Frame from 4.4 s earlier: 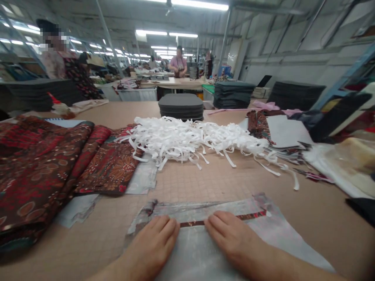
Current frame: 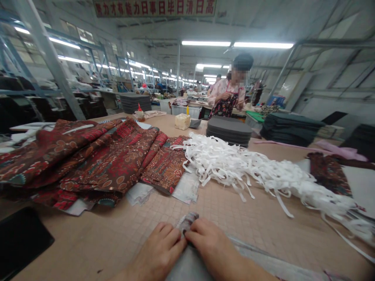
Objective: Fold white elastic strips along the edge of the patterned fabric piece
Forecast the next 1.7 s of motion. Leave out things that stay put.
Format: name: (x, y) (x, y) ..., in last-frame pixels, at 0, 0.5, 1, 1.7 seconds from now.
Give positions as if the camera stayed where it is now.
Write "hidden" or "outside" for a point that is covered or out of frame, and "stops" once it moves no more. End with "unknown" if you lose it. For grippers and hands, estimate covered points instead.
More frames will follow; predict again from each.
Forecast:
patterned fabric piece with gray backing: (193, 267) outside outside outside

